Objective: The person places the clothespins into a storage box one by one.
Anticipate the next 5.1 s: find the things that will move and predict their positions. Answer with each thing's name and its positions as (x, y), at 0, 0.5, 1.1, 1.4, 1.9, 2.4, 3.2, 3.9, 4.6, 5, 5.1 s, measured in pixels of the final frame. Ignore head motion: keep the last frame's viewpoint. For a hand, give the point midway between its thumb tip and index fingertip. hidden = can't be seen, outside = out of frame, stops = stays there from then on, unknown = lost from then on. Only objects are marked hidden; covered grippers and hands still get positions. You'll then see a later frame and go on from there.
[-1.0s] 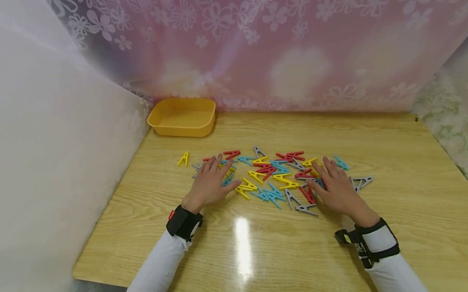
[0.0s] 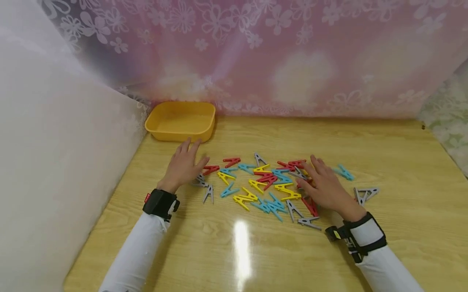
yellow plastic storage box: (181, 121) (181, 121) (181, 123) (183, 122) (205, 122) (226, 123) (241, 121) (258, 120) (264, 121) stops
left hand: (207, 149) (187, 141) (179, 138) (183, 138) (205, 138) (228, 140) (245, 142) (262, 143) (243, 120) (235, 112) (234, 112)

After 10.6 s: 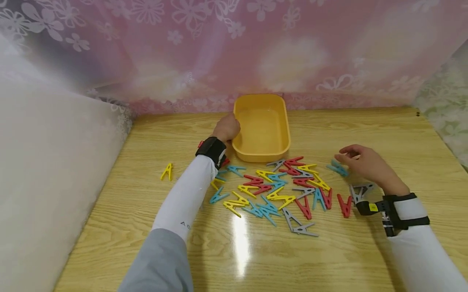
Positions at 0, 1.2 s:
blue clothespin: (338, 169) (283, 123)
right hand: (340, 154) (281, 124)

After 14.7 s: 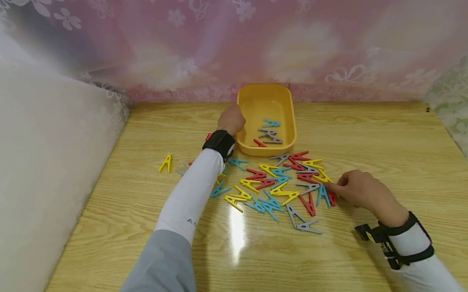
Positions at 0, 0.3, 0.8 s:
red clothespin: (332, 196) (334, 198) (346, 178)
right hand: (333, 192) (335, 193) (343, 172)

